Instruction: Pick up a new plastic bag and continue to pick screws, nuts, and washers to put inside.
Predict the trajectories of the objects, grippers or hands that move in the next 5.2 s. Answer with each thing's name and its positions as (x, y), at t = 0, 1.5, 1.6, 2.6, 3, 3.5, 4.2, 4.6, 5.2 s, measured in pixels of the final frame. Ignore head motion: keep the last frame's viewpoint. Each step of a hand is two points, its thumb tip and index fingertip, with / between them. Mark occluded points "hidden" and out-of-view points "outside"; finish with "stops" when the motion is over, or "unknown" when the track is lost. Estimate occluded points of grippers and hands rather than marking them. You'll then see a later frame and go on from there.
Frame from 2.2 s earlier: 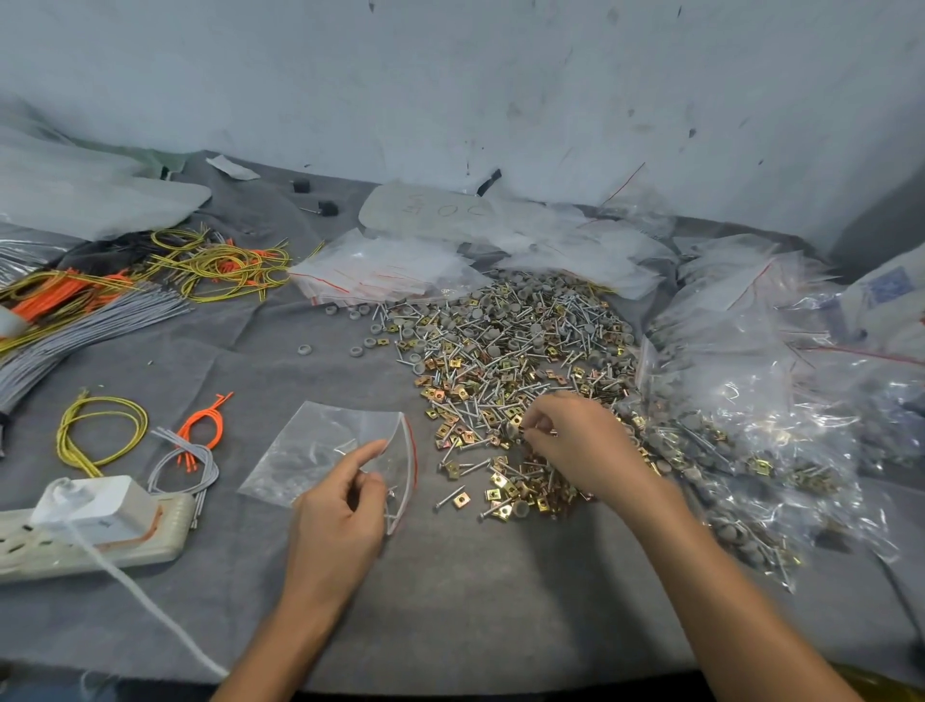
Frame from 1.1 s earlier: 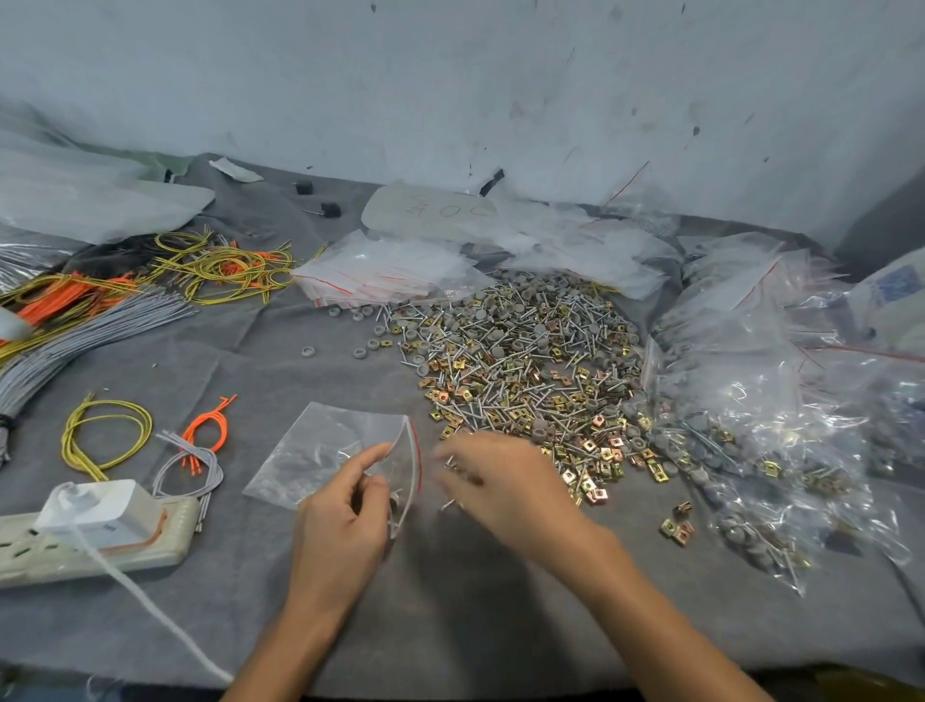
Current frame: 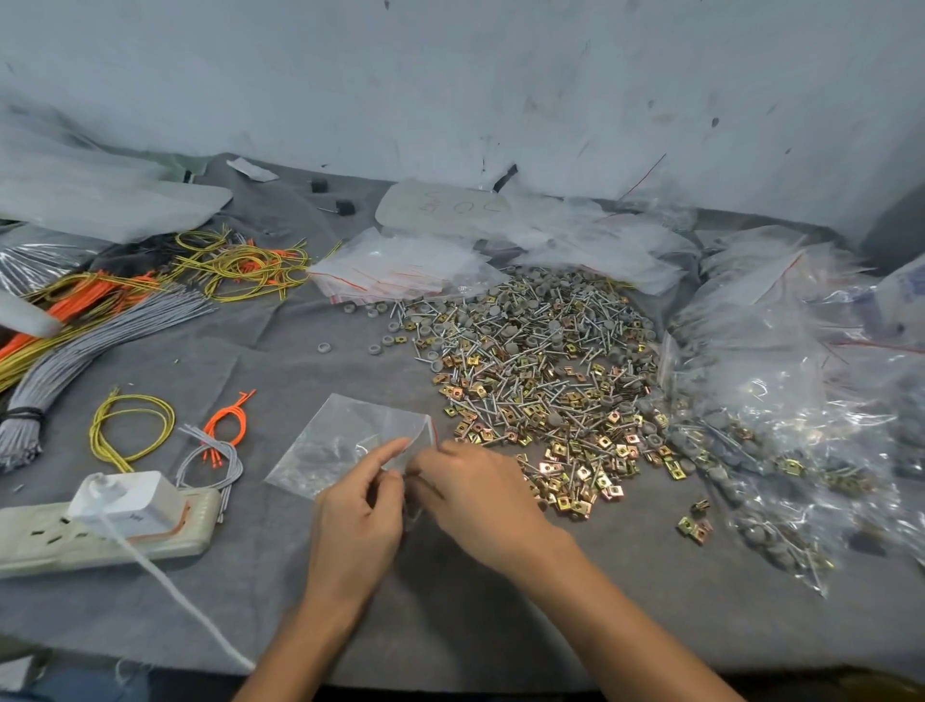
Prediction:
right hand: (409, 471)/(412, 466) (554, 412)/(559, 416) (538, 414)/(543, 418) (503, 378)/(504, 386) (550, 336)/(555, 337) (561, 336)/(559, 328) (408, 470)/(406, 460) (407, 482)/(398, 471) (517, 333)/(515, 337)

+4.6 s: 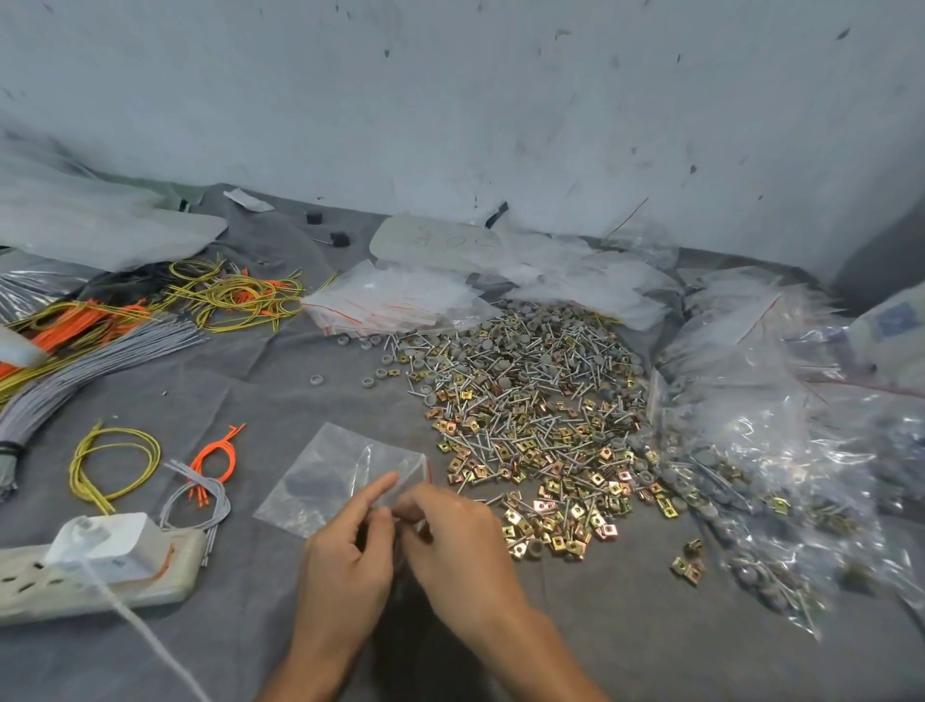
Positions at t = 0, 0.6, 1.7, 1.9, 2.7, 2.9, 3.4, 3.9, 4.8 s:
gray round washer: hidden (505, 377) (409, 532) hidden hidden hidden hidden hidden hidden
square brass nut: hidden hidden hidden hidden hidden hidden (493, 460) (422, 518) (400, 521)
right hand: (401, 523)/(392, 510) (510, 368)/(508, 372) (414, 532)/(420, 524) (397, 519)/(406, 515) (476, 459)/(475, 460) (479, 472)/(477, 469) (490, 469)/(488, 454) (423, 527)/(426, 519) (479, 451)/(475, 454)

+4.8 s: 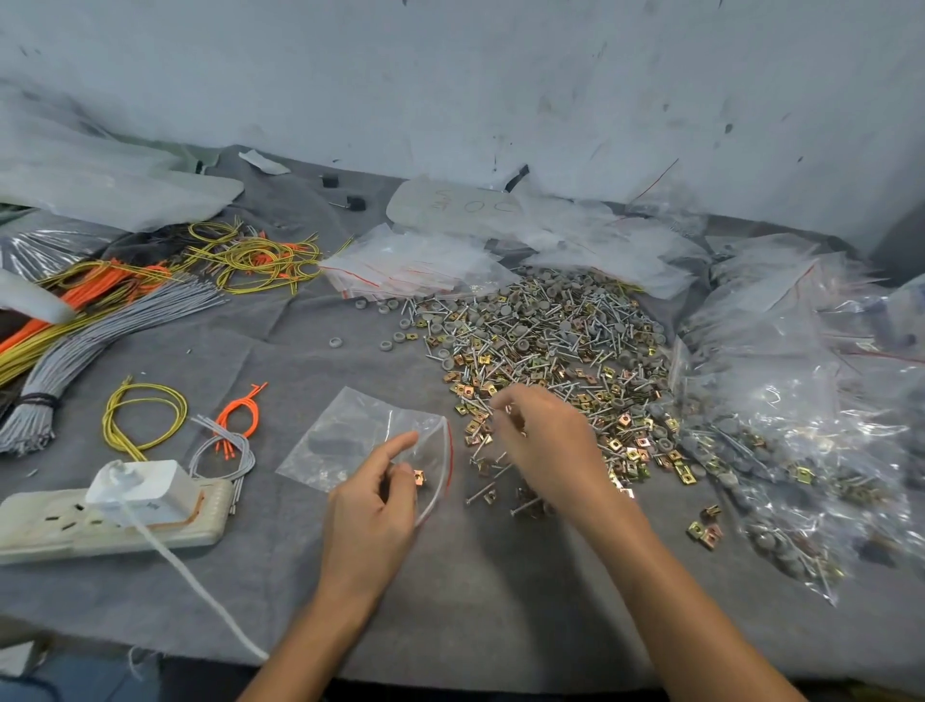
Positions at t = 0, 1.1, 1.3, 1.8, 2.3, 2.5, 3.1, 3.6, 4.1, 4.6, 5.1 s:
right hand: (498, 413)/(493, 416) (497, 445)/(498, 443) (501, 453)/(504, 448) (469, 471)/(475, 472) (410, 472)/(418, 462) (414, 478)/(409, 464) (480, 429)/(481, 427) (495, 447)/(497, 441) (444, 492)/(441, 487) (418, 459)/(438, 466) (501, 487)/(507, 488)

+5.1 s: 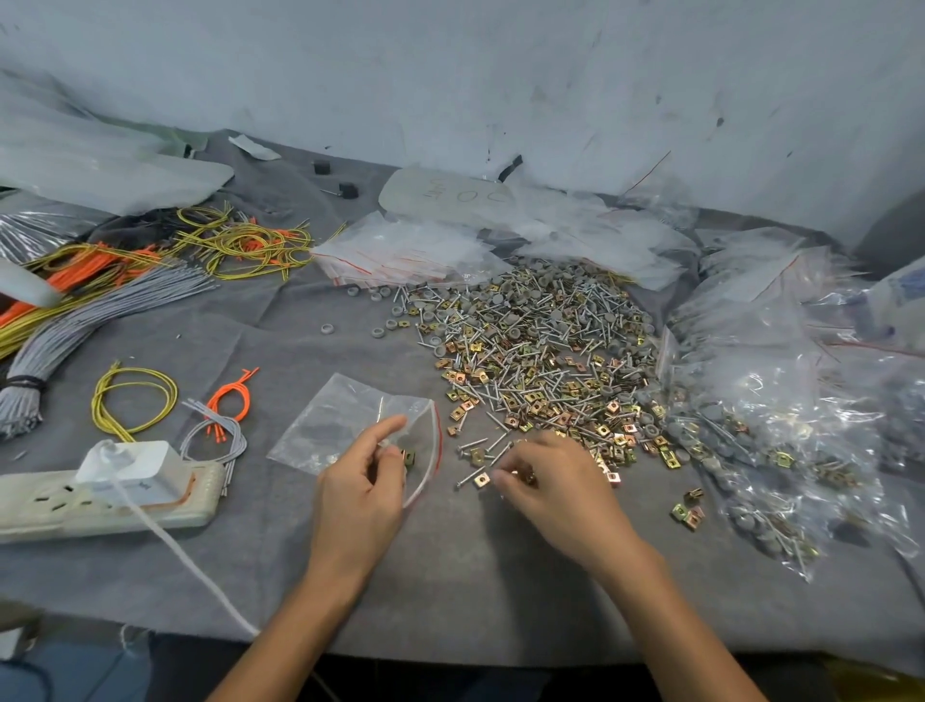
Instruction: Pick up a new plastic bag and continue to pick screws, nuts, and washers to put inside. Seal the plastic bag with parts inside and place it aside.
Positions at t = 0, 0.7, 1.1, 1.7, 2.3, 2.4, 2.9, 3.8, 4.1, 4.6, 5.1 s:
clear zip bag with red seal: (357, 431) (354, 431) (354, 430) (361, 431) (366, 433) (366, 434) (372, 442) (415, 435) (435, 422) (441, 422) (458, 451)
left hand: (390, 446)/(403, 416) (391, 448)/(407, 418) (390, 448)/(405, 415) (400, 455)/(411, 423) (431, 490)/(442, 437) (435, 497)/(446, 444) (439, 534)/(440, 527) (362, 462)/(367, 451) (401, 453)/(396, 422) (383, 393)/(387, 382) (399, 401)/(404, 402)
right hand: (491, 470)/(497, 471) (422, 465)/(425, 458) (429, 448)/(417, 437) (514, 475)/(511, 477) (433, 468)/(434, 465) (433, 463)/(433, 462) (451, 451)/(447, 410) (470, 397)/(449, 385) (491, 360)/(468, 349) (522, 348)/(484, 342) (552, 352)/(511, 366)

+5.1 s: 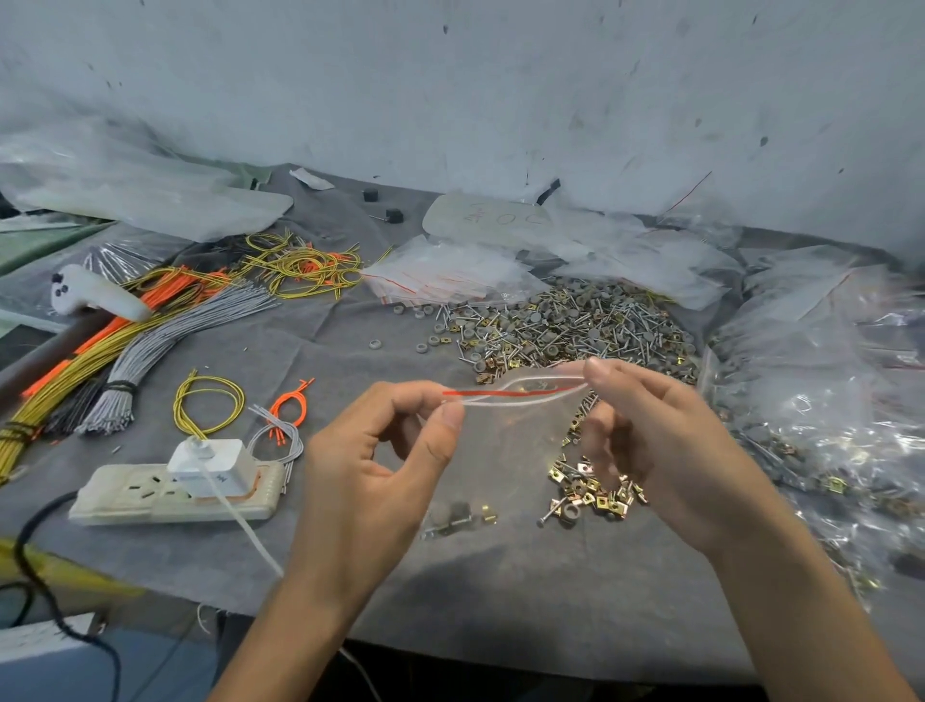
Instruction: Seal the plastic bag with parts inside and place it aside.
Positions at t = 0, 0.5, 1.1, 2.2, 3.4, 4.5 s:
clear zip bag with red seal: (503, 454) (502, 492) (508, 514) (533, 489) (615, 554) (854, 434)
left hand: (451, 406)/(455, 408) (473, 443)/(480, 443) (495, 463)/(505, 455) (486, 430)/(497, 423) (615, 530)/(587, 512) (482, 513)/(499, 494)
right hand: (591, 365)/(551, 379) (495, 446)/(498, 441) (516, 457)/(521, 457) (645, 465)/(647, 463) (705, 537)/(663, 537) (911, 471)/(890, 453)

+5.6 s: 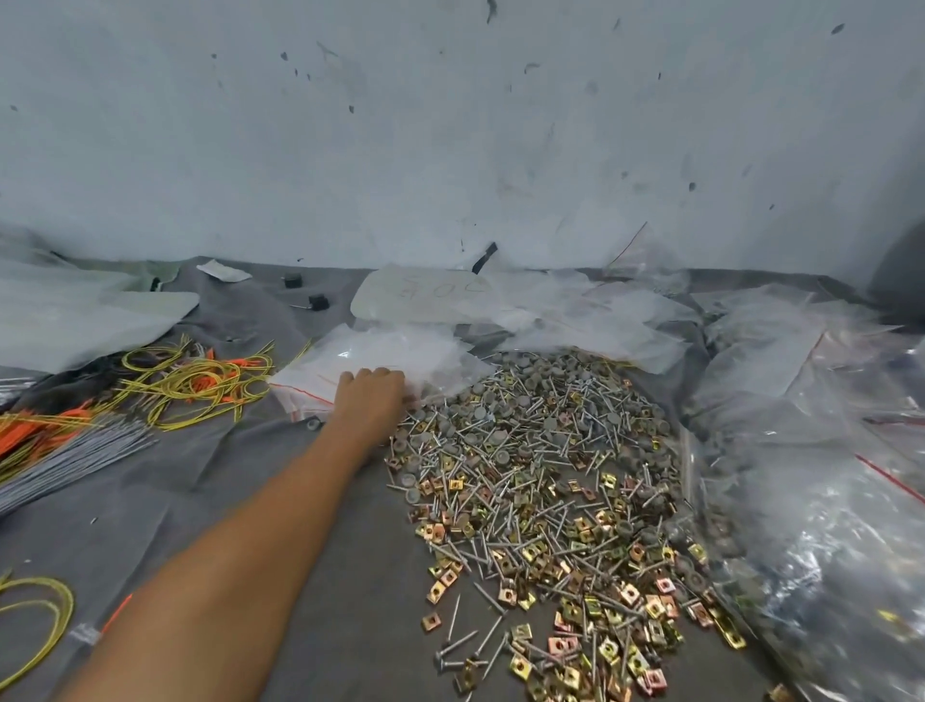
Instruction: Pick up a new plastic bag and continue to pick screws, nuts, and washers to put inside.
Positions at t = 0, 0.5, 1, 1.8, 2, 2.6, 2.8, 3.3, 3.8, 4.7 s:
small clear plastic bag: hidden (408, 379) (440, 571) outside outside outside (290, 663) (288, 669) (283, 686) (304, 676)
left hand: (396, 396)/(397, 389) (382, 380)/(390, 373) (413, 593)/(429, 567) outside outside outside outside/(358, 684) outside/(358, 656) outside/(355, 691) outside/(361, 682)

